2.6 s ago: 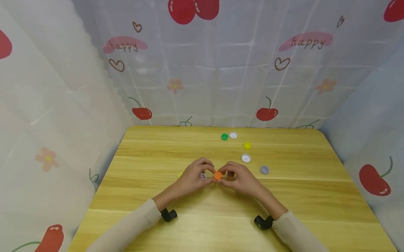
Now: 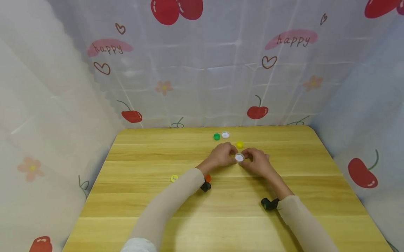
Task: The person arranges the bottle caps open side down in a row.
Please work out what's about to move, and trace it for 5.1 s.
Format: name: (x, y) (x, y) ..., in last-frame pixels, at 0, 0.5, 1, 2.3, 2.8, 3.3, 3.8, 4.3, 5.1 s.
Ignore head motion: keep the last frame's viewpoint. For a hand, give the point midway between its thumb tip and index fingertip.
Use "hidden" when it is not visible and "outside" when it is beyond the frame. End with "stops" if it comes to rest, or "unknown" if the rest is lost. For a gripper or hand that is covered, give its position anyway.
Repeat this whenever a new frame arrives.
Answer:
large white bottle cap: (239, 157) (236, 156) (225, 168) (217, 176) (215, 175) (217, 177) (220, 175) (221, 179) (218, 177)
left hand: (239, 158) (237, 158) (225, 170) (214, 177) (213, 177) (217, 178) (219, 178) (220, 181) (218, 179)
right hand: (243, 158) (239, 158) (228, 170) (221, 176) (221, 175) (223, 176) (224, 177) (223, 182) (219, 179)

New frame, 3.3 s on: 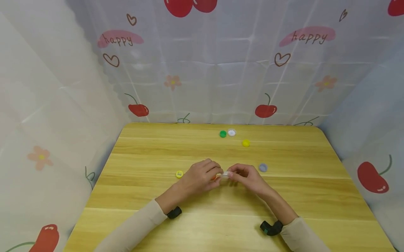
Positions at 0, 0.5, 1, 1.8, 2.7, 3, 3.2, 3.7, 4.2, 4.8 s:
gray-blue bottle cap: (263, 167) (263, 167) (263, 167) (263, 167) (263, 167) (263, 167) (263, 167) (259, 169) (257, 169) (243, 173)
left hand: (224, 176) (226, 176) (227, 179) (224, 177) (231, 176) (246, 175) (254, 170) (260, 170) (258, 169) (243, 174)
right hand: (230, 174) (231, 175) (230, 180) (225, 177) (236, 174) (257, 168) (261, 169) (261, 171) (261, 171) (247, 176)

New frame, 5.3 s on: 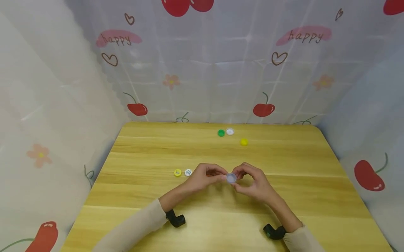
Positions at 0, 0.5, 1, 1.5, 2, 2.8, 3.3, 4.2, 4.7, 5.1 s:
gray-blue bottle cap: (231, 178) (228, 181) (222, 176) (226, 183) (226, 180) (231, 178) stops
left hand: (229, 178) (226, 182) (220, 179) (223, 182) (226, 183) (231, 179) (233, 175) (223, 147) (221, 133) (221, 135)
right hand: (234, 181) (232, 184) (230, 180) (229, 183) (229, 181) (235, 180) (235, 176) (230, 158) (225, 136) (223, 136)

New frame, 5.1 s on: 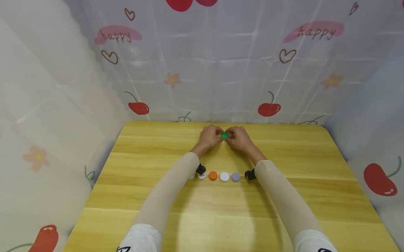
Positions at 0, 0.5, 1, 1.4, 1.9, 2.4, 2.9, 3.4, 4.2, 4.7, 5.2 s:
green bottle cap: (225, 136) (224, 137) (223, 151) (225, 164) (226, 164) (224, 167) (224, 166) (226, 173) (227, 169) (230, 171) (244, 175)
left hand: (225, 135) (226, 137) (223, 152) (224, 165) (222, 165) (220, 167) (221, 168) (224, 173) (225, 172) (230, 173) (243, 176)
right hand: (227, 136) (227, 138) (226, 153) (227, 166) (228, 166) (226, 169) (227, 168) (230, 171) (229, 171) (233, 173) (245, 178)

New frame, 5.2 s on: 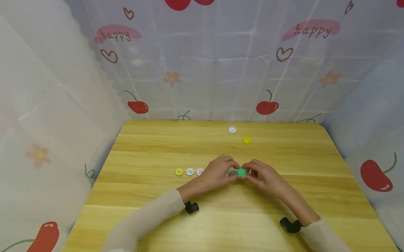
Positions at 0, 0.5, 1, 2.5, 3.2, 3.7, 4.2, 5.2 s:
plain yellow bottle cap: (247, 140) (247, 140) (247, 140) (248, 140) (248, 144) (240, 161) (233, 172) (232, 173)
left hand: (241, 173) (246, 175) (245, 176) (246, 141) (248, 145) (239, 160) (233, 173) (228, 173)
right hand: (243, 175) (248, 175) (248, 176) (252, 143) (251, 146) (243, 162) (237, 174) (235, 175)

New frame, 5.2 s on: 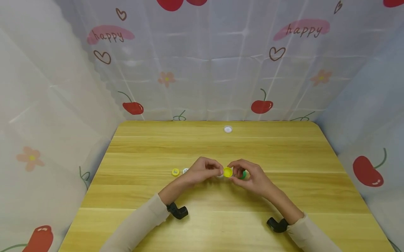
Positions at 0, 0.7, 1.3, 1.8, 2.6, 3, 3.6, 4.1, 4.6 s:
plain yellow bottle cap: (227, 172) (228, 172) (229, 170) (231, 172) (254, 173) stops
left hand: (224, 172) (225, 171) (228, 171) (230, 174) (255, 173) (254, 174) (252, 174) (235, 144) (226, 130)
right hand: (231, 173) (231, 173) (232, 172) (235, 175) (258, 174) (258, 174) (258, 174) (250, 153) (237, 133)

